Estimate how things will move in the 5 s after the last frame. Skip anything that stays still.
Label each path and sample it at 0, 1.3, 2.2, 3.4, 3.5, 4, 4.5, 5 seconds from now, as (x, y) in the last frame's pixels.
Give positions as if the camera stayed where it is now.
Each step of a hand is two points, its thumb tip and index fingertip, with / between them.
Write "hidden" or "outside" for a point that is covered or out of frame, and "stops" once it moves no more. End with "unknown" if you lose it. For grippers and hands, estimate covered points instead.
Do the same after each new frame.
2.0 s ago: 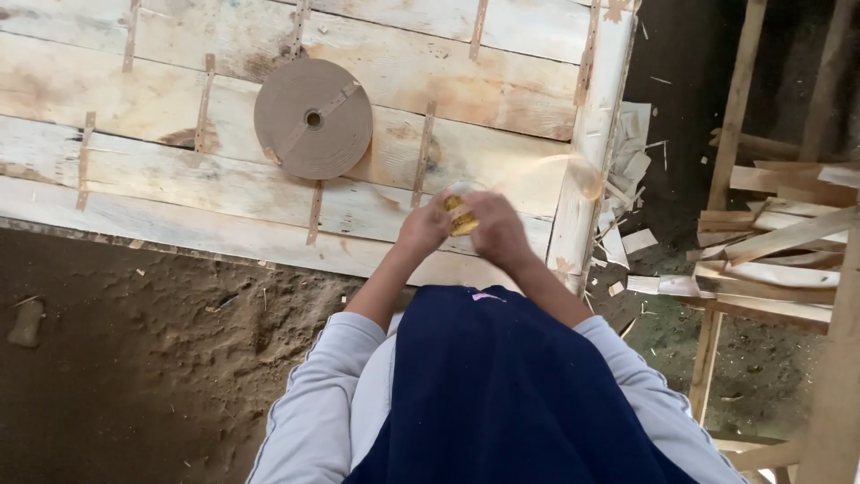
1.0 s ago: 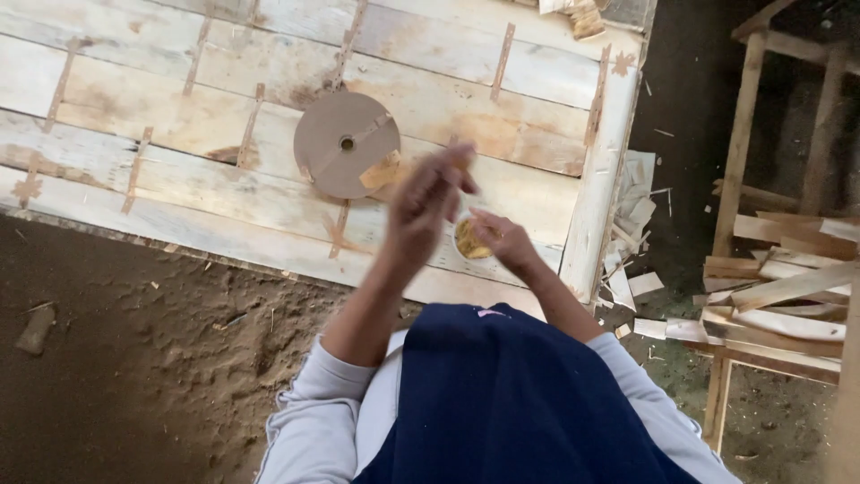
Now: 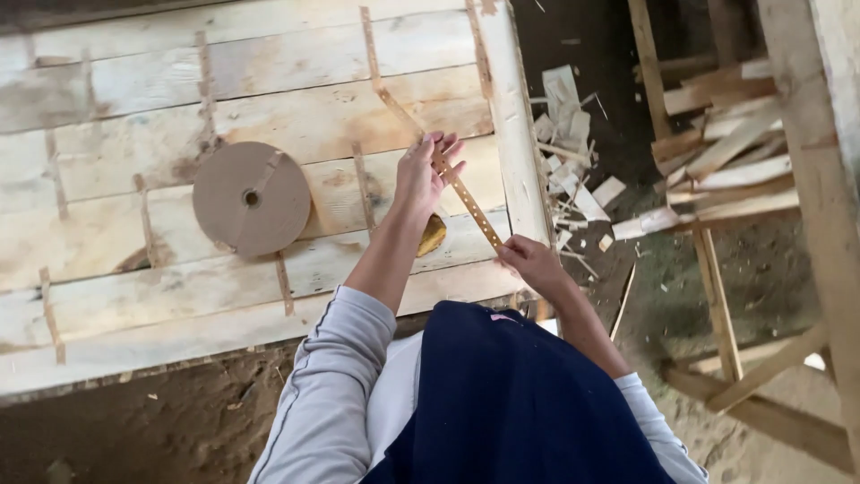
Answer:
long perforated brown tape strip: (461, 192) (499, 148) (499, 140) (503, 156) (504, 156) (506, 168) (506, 175) (508, 183)
left hand: (427, 137)/(438, 135) (484, 98)/(480, 97) (486, 85)/(483, 79) (495, 127)/(494, 91) (497, 130)/(493, 91) (498, 134)/(499, 116) (499, 159)/(497, 116) (500, 158)/(510, 130)
right hand: (499, 250)/(500, 258) (519, 204)/(514, 212) (511, 204)/(507, 213) (519, 206)/(519, 219) (519, 205)/(517, 218) (520, 214)/(520, 227) (522, 222)/(524, 232) (524, 233)/(522, 238)

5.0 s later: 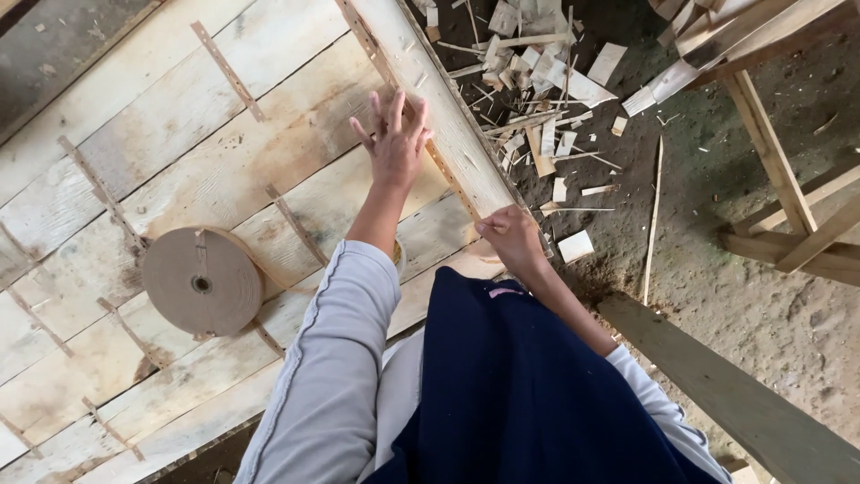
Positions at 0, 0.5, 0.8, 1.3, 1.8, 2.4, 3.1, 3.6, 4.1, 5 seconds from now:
long perforated brown tape strip: (445, 168) (447, 173) (449, 177) (445, 168) (445, 162) (442, 155) (447, 162) (444, 164) (453, 182) (424, 147)
left hand: (430, 135)/(426, 100) (432, 138)/(423, 97) (435, 139)/(419, 91) (466, 274)/(479, 257) (484, 273)/(486, 262) (503, 259)/(495, 246) (507, 279)/(506, 270) (467, 223)/(470, 218) (443, 163)/(429, 136) (481, 143)/(465, 109)
right hand: (477, 225)/(479, 228) (487, 237)/(487, 237) (490, 242)/(485, 237) (494, 231)/(492, 223) (491, 235)/(491, 225) (492, 231)/(487, 227) (494, 240)/(493, 242) (492, 249)/(490, 256) stops

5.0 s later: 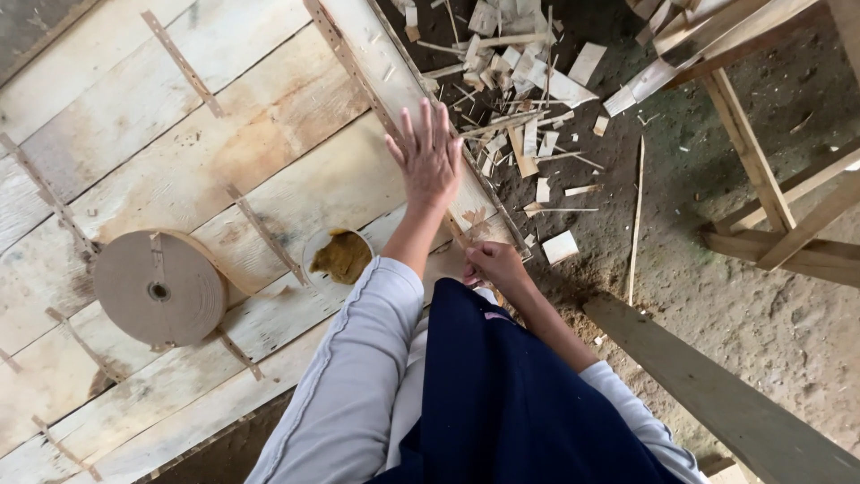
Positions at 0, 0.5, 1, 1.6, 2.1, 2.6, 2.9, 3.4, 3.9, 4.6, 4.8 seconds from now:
long perforated brown tape strip: (400, 145) (407, 150) (410, 157) (413, 162) (420, 162) (430, 149) stops
left hand: (458, 139)/(441, 104) (489, 171)/(477, 134) (494, 183)/(484, 147) (497, 189)/(485, 152) (500, 190)/(487, 153) (449, 229)/(447, 196) (452, 230)/(447, 197) (454, 226)/(440, 191) (404, 143)/(380, 103) (371, 79)/(353, 51) (367, 75)/(351, 50)
right hand: (466, 249)/(467, 259) (466, 248)/(467, 261) (465, 251)/(463, 256) (464, 263)/(468, 266) (497, 250)/(495, 251) (445, 225)/(489, 171) (462, 253)/(505, 195) (445, 183)/(473, 144) (376, 89)/(400, 43) (317, 24)/outside (316, 23)/outside

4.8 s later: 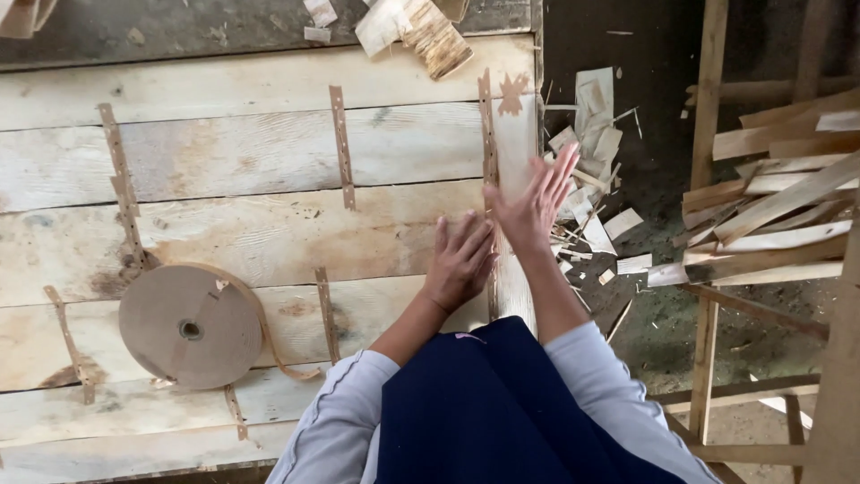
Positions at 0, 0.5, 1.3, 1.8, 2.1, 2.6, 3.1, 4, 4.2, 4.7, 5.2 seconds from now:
left hand: (498, 253)/(498, 230) (493, 256)/(498, 243) (495, 255)/(497, 243) (485, 252)/(496, 230) (472, 248)/(487, 214) (478, 279)/(497, 255) (474, 275)/(485, 257) (496, 343)/(497, 309) (492, 362)/(497, 330) (486, 408)/(498, 382) (484, 421)/(495, 409)
right hand: (477, 184)/(529, 159) (478, 175)/(532, 146) (482, 73)/(537, 53) (475, 186)/(533, 151) (477, 228)/(533, 192) (484, 264)/(526, 241) (480, 315)/(527, 276) (544, 307)/(565, 304) (541, 316)/(563, 314) (541, 340)/(561, 340) (523, 410)/(556, 401)

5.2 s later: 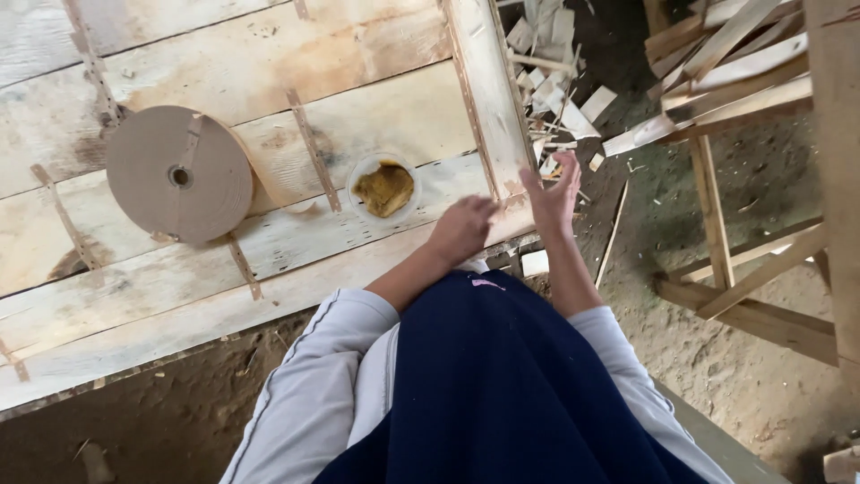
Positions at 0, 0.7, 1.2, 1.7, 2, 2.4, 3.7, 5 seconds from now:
brown paper tape roll: (180, 176) (180, 176) (180, 176) (180, 176) (180, 176) (180, 176) (186, 176) outside
left hand: (492, 226)/(500, 210) (500, 209)/(497, 201) (494, 221)/(495, 215) (498, 218)/(498, 209) (504, 206)/(499, 199) (462, 189)/(461, 197) (118, 213)/(117, 209) outside
right hand: (521, 172)/(551, 157) (493, 191)/(527, 151) (558, 170)/(548, 153) (532, 156)/(538, 133) (527, 153)/(541, 124) (533, 124)/(546, 99) (209, 164)/(236, 150) outside

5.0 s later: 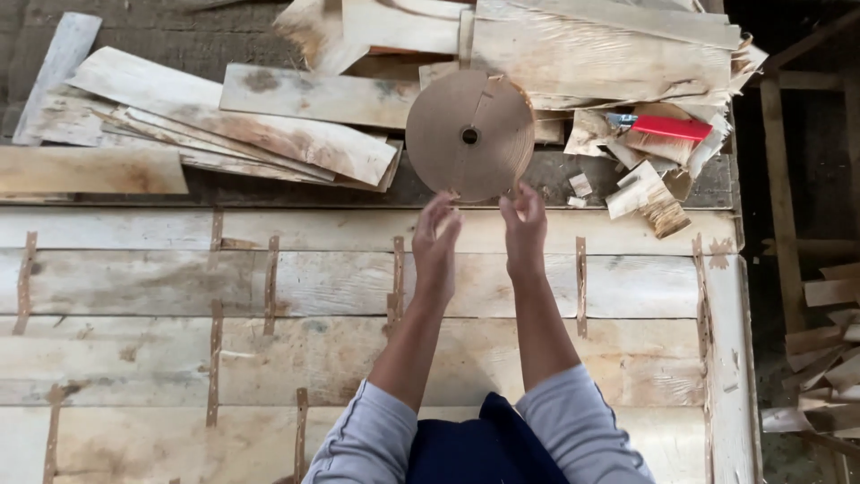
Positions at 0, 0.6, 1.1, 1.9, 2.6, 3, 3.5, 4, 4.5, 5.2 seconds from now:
plastic cup with yellow sponge: outside outside outside outside outside outside (601, 324) (574, 172) stops
left hand: (461, 214)/(447, 195) outside/(482, 436) outside outside outside outside/(565, 469) (570, 372)/(546, 333) (575, 213)/(542, 181) (578, 317)/(567, 294) outside
right hand: (500, 202)/(520, 187) (494, 471)/(490, 460) outside outside outside outside/(628, 469) (612, 348)/(614, 322) (577, 193)/(583, 184) (619, 312)/(610, 284) outside

